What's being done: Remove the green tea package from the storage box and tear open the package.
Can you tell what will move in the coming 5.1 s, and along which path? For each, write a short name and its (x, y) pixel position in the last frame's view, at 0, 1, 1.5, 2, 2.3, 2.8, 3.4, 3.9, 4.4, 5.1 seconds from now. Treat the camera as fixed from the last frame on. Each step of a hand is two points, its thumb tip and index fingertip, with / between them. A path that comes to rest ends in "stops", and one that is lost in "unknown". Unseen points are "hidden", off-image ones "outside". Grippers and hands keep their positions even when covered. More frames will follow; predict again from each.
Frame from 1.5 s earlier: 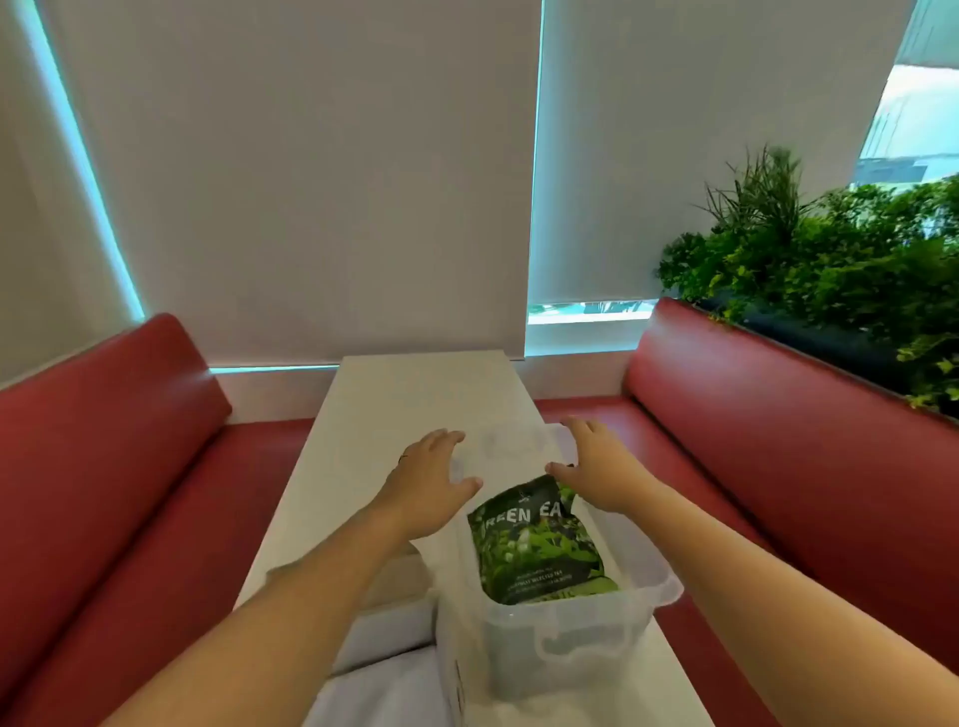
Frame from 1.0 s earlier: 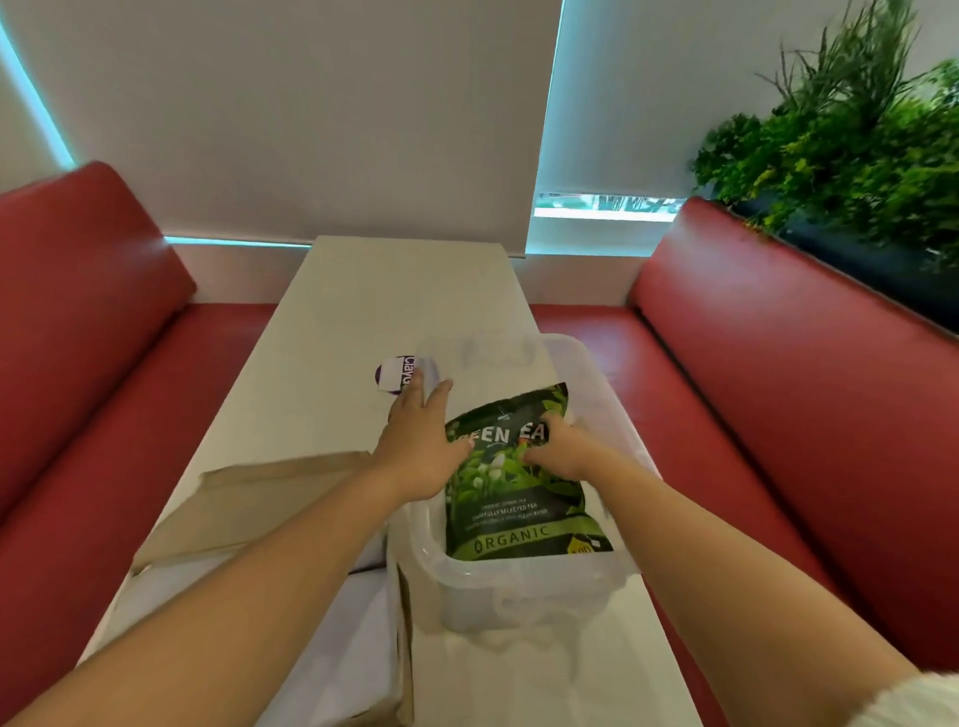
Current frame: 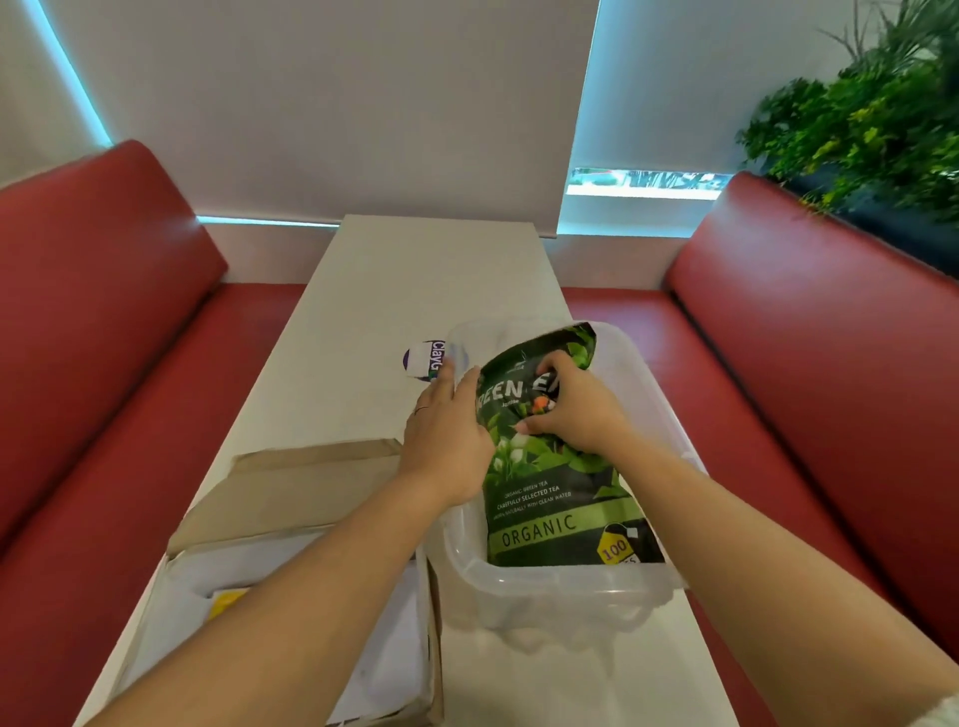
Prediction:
green tea pouch: (551, 457) outside outside outside outside outside outside outside outside outside
left hand: (475, 416)/(471, 357) (157, 550)/(240, 448) outside outside outside outside outside outside outside outside
right hand: (515, 429)/(539, 374) outside/(548, 485) outside/(527, 691) outside outside outside outside outside outside outside

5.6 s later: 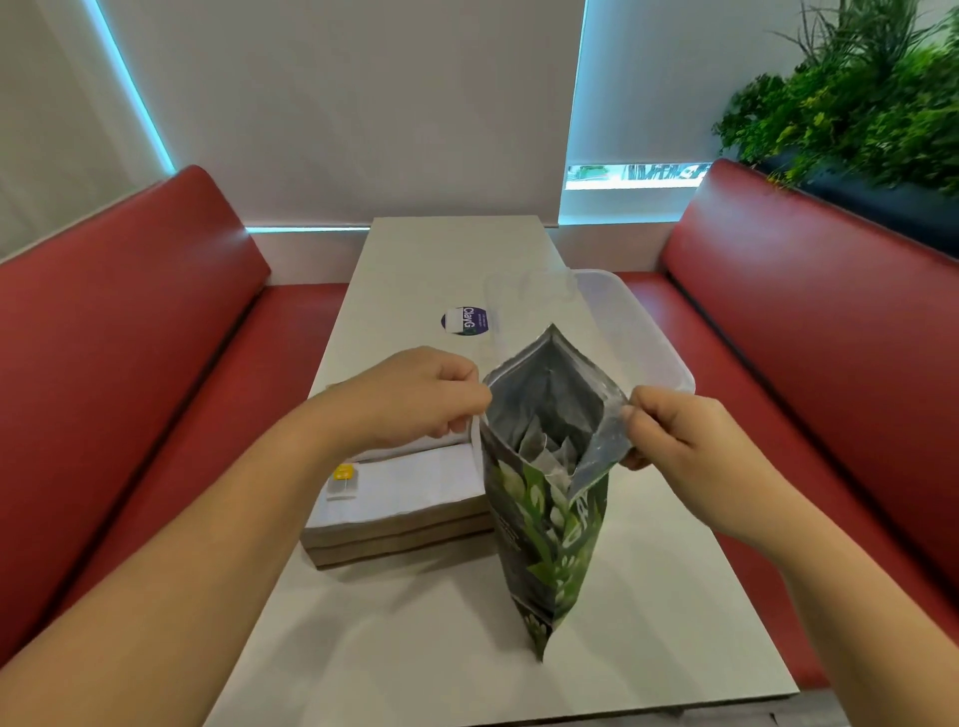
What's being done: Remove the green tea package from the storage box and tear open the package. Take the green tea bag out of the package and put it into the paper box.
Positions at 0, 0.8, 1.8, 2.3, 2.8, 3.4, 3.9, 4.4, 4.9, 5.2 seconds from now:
green tea pouch: (548, 492) (569, 499) (640, 489) (661, 483) (514, 309) (328, 328) (353, 311) (380, 376) stops
left hand: (493, 396)/(469, 412) (569, 407)/(576, 388) (585, 410)/(571, 435) (595, 373)/(574, 417) (409, 150)/(404, 210) (272, 257)/(270, 312) (292, 275)/(320, 293) (312, 337)/(317, 366) (339, 344)/(345, 349) (331, 342)/(319, 342)
right hand: (622, 402)/(640, 447) (631, 394)/(669, 418) (701, 484)/(662, 405) (712, 574)/(677, 419) (650, 296)/(622, 262) (382, 337)/(377, 344) (388, 354)/(384, 314) (423, 335)/(418, 354) (394, 344)/(392, 348) (393, 352)/(396, 352)

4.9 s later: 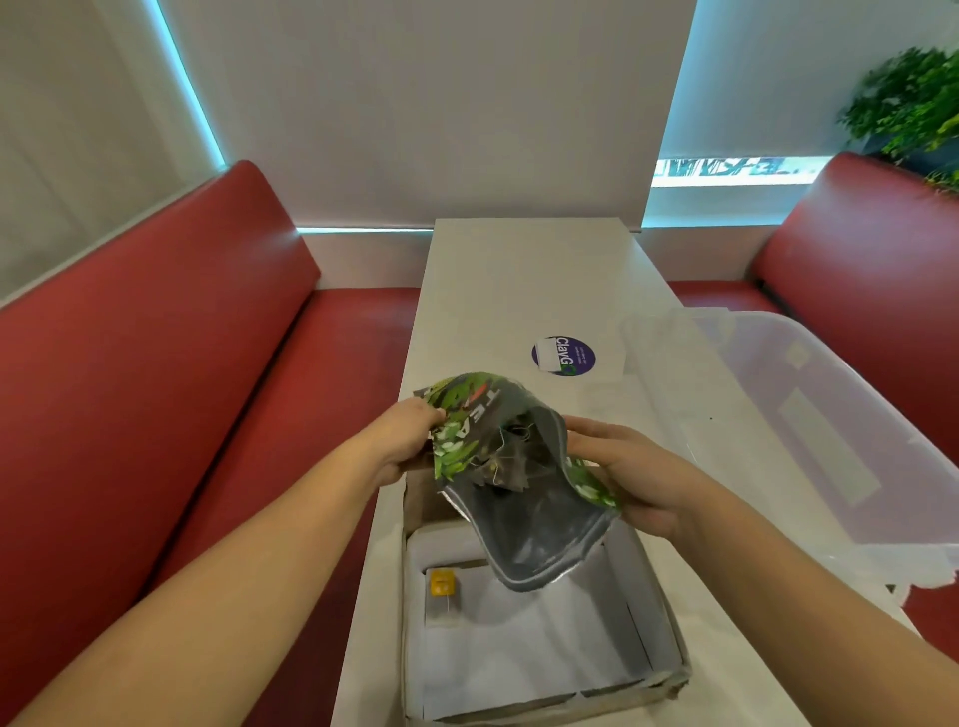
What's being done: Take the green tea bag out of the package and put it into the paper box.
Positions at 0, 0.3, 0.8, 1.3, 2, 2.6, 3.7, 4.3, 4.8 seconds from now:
green tea pouch: (512, 472) (511, 483) (504, 423) (506, 409) (494, 384) (500, 441) (515, 464) (524, 461) (526, 459)
small bunch of pyramid tea bags: hidden hidden hidden hidden (527, 563) (536, 597) (549, 609) (544, 645) (544, 645)
pyramid tea bag: hidden hidden hidden hidden hidden hidden hidden (531, 475) (520, 535)
left hand: (445, 415)/(454, 424) (438, 415)/(428, 422) (436, 371)/(448, 372) (481, 349)/(502, 372) (465, 362)/(476, 347) (462, 404)/(469, 408) (531, 499)/(516, 422) (523, 410)/(504, 411) (525, 412)/(505, 412)
right hand: (545, 443)/(529, 436) (545, 457)/(532, 441) (550, 465)/(558, 368) (543, 453)/(561, 354) (546, 494)/(528, 483) (516, 572)/(513, 551) (559, 617)/(543, 604) (553, 555)/(514, 511) (539, 555)/(520, 548)

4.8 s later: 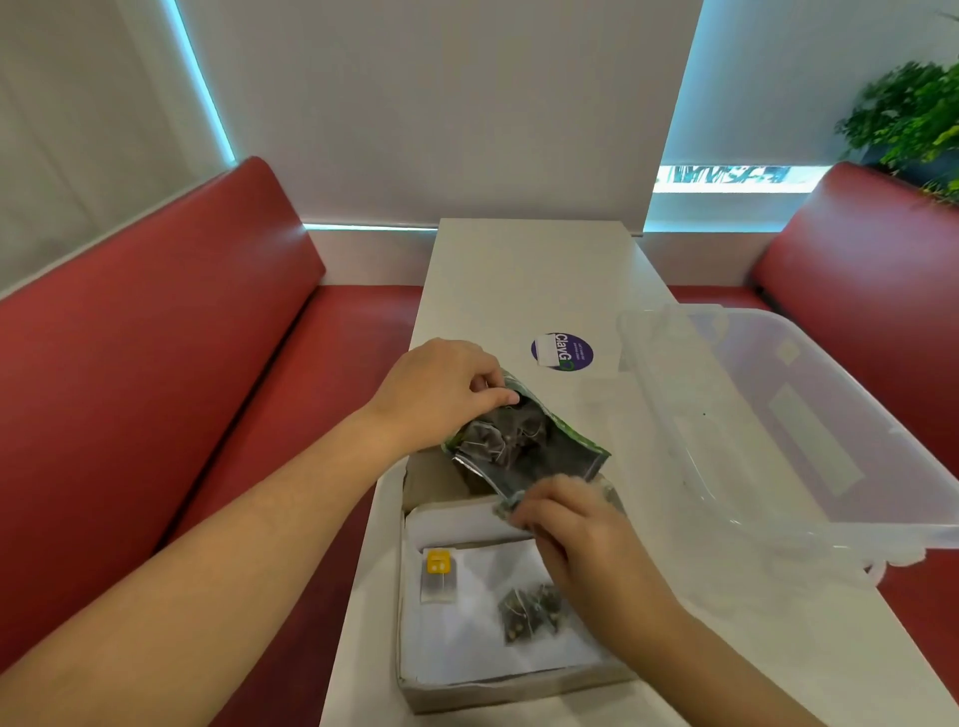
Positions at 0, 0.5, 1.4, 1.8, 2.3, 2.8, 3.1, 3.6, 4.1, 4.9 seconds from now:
green tea pouch: (521, 438) (520, 439) (520, 454) (522, 440) (509, 436) (521, 452) (515, 450) (522, 454) (517, 445) (526, 457)
pyramid tea bag: (514, 510) (470, 666) stops
small bunch of pyramid tea bags: hidden hidden (549, 592) (537, 657) (537, 657) (537, 657) (537, 657) (537, 657) hidden hidden
bunch of tea bags with teal tags: hidden hidden hidden hidden (492, 464) (566, 594) (591, 637) (591, 637) hidden hidden
small bunch of pyramid tea bags: hidden hidden hidden hidden hidden hidden (516, 484) (564, 546) (557, 586) hidden
bunch of tea bags with teal tags: hidden hidden hidden hidden hidden hidden hidden hidden (506, 468) (553, 576)
right hand: (532, 528)/(514, 520) (489, 459)/(472, 410) (563, 591)/(540, 573) (508, 490)/(485, 446) (510, 480)/(494, 464) (579, 610)/(552, 584) (544, 522)/(511, 467) (568, 565)/(550, 556) (528, 500)/(501, 460) (573, 586)/(545, 559)

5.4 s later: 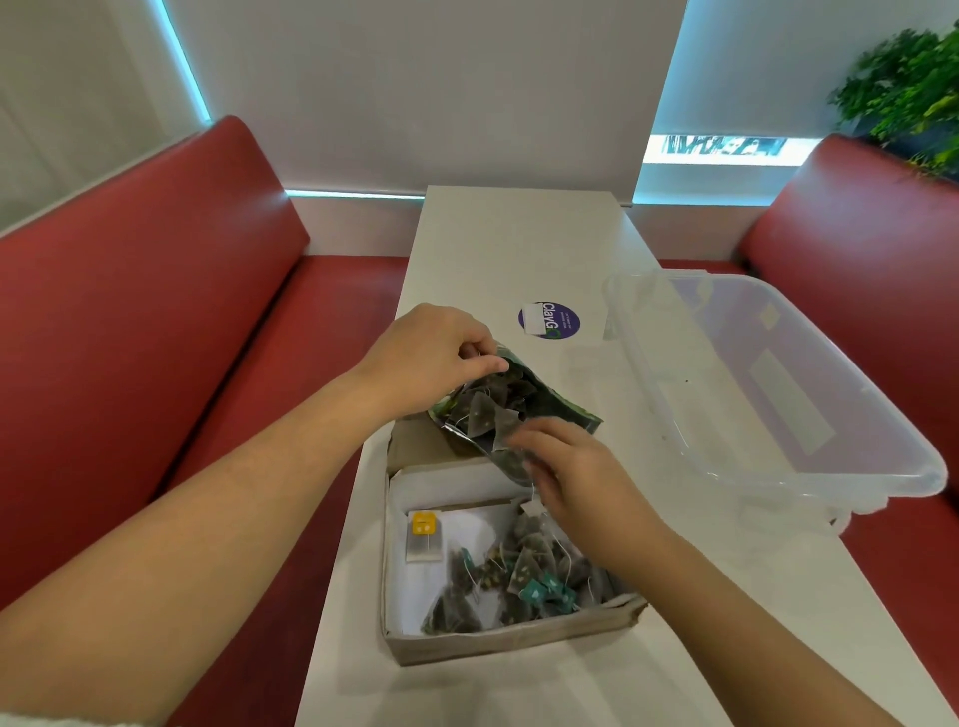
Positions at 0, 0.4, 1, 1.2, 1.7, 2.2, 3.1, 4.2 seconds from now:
green tea pouch: (509, 408) (508, 400) (514, 413) (515, 411) (514, 387) stops
small bunch of pyramid tea bags: hidden hidden hidden hidden hidden (511, 445) (474, 514) (474, 514)
left hand: (509, 359)/(498, 360) (508, 356)/(498, 358) (509, 360)/(499, 360) (508, 360)/(499, 358) (508, 335)/(496, 341) (500, 332)/(489, 336) (495, 337)/(481, 330) (448, 354)/(517, 313)
right hand: (533, 461)/(504, 436) (498, 452)/(478, 438) (550, 566)/(517, 529) (575, 520)/(546, 501) (474, 420)/(461, 391) (518, 450)/(494, 436) (473, 415)/(463, 390) (524, 565)/(486, 505)

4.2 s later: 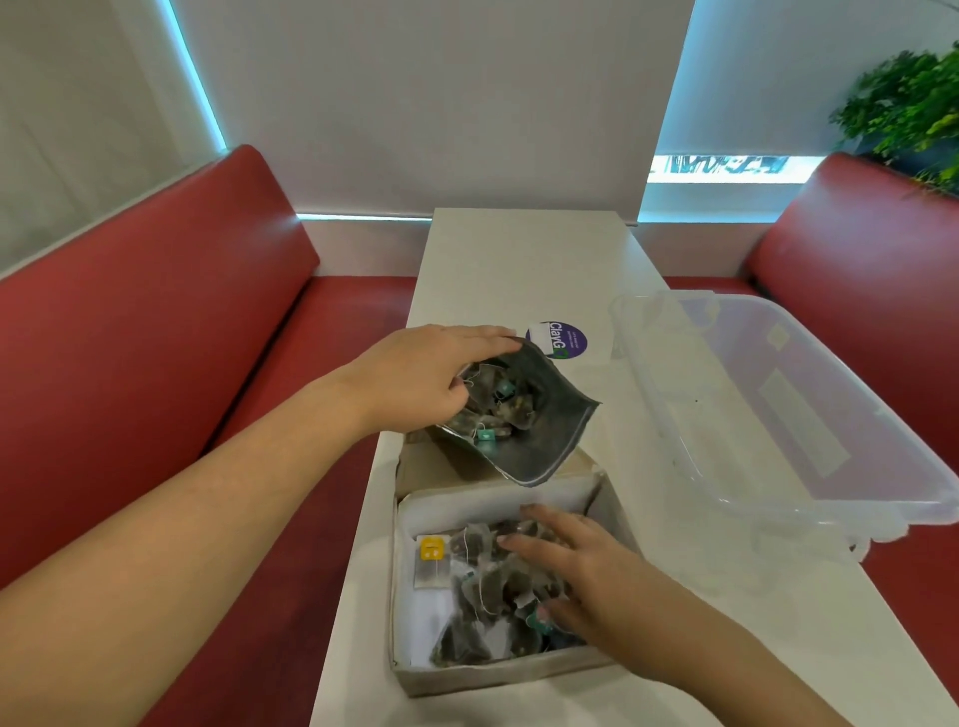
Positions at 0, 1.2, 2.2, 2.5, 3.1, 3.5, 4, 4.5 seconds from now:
bunch of tea bags with teal tags: hidden (486, 540) (460, 570) stops
small bunch of pyramid tea bags: hidden hidden hidden (516, 450) (535, 550) (558, 539) hidden hidden
left hand: (456, 379)/(524, 338) (454, 376)/(528, 340) (459, 377)/(529, 340) (458, 378)/(528, 336) (460, 388)/(532, 347) (467, 388)/(542, 349) (463, 376)/(533, 341) (457, 383)/(525, 346)
right hand: (534, 594)/(494, 531) (496, 540)/(465, 521) (474, 435)/(470, 416) (529, 455)/(510, 458) (525, 542)/(499, 535) (487, 433)/(473, 396) (487, 439)/(483, 433) (548, 494)/(528, 490)

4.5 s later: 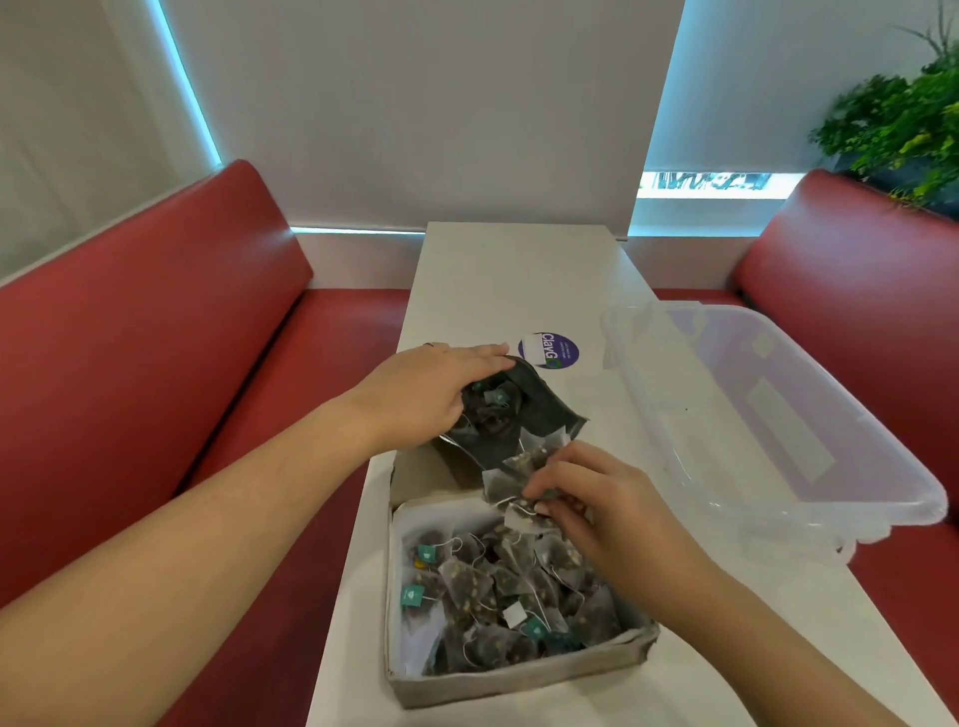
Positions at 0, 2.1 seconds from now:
bunch of pyramid tea bags: (524, 477) (520, 556)
right hand: (543, 499)/(523, 495) (477, 439)/(476, 422)

